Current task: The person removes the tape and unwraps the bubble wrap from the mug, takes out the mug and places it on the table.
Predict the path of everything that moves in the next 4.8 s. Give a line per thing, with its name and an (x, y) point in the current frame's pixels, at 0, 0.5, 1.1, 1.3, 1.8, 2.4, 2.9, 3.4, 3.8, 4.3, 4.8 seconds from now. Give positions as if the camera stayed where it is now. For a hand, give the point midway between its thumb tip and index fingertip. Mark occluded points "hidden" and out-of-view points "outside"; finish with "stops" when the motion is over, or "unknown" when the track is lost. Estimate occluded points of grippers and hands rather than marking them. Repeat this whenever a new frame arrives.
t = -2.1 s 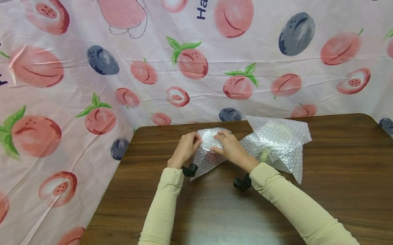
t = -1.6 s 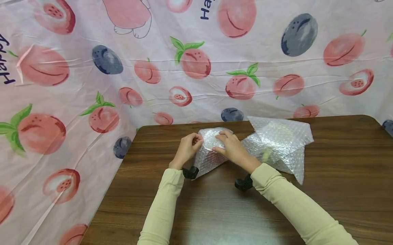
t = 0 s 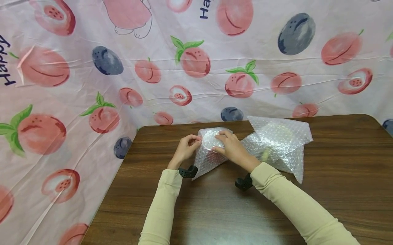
left hand: (195, 141) (194, 139) (194, 136) (193, 135) (194, 132) (189, 132) (192, 139) (199, 139) (201, 141) stops

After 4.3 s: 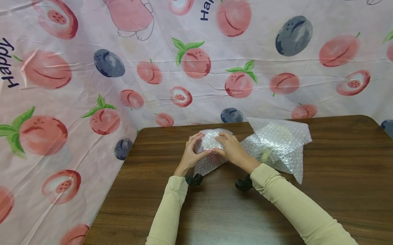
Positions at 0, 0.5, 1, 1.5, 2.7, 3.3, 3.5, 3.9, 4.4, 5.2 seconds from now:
right hand: (207, 144) (206, 144) (207, 145) (207, 149) (212, 145) (215, 143) (214, 143) (215, 142) (218, 141) (226, 135)

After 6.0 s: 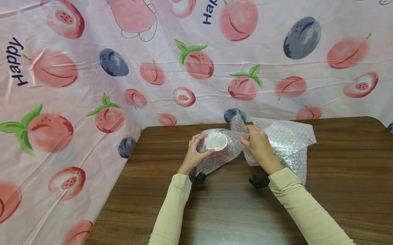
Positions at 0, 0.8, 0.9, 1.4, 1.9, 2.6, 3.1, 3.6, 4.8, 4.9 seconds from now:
right hand: (235, 132) (236, 132) (237, 131) (239, 132) (241, 131) (245, 130) (244, 127) (244, 123) (210, 149) (209, 149)

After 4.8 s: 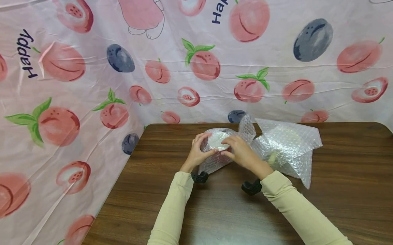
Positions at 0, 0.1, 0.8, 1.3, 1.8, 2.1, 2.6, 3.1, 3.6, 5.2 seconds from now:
left hand: (208, 142) (208, 142) (207, 142) (204, 136) (204, 137) (203, 136) (202, 131) (201, 129) (200, 125) (197, 123)

